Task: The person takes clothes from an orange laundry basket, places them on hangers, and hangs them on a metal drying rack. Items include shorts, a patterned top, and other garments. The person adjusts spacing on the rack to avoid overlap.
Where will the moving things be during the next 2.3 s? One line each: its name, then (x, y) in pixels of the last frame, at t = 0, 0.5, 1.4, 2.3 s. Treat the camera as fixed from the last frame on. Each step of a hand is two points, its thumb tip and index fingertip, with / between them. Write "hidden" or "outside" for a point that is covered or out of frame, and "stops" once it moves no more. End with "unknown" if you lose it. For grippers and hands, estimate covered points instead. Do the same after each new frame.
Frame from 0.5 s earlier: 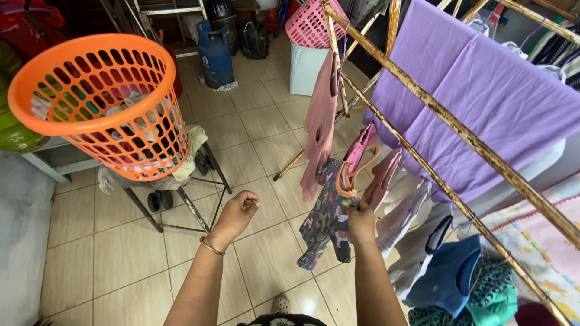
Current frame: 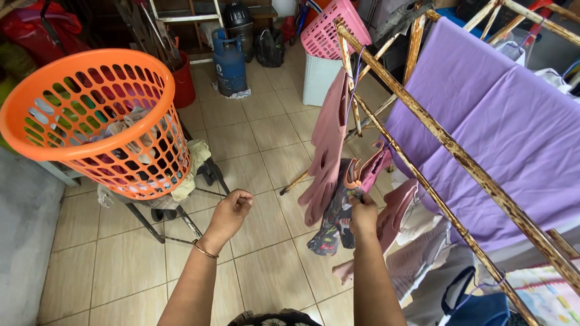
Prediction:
dark patterned top on an orange hanger: (341, 208) (346, 179) (349, 142) hidden
left hand: (249, 203)/(252, 198) (232, 183)/(235, 179) (229, 161)/(233, 159) (219, 143)/(223, 141)
right hand: (349, 195)/(354, 189) (350, 153)/(356, 147) (344, 146)/(349, 139) (341, 158)/(356, 157)

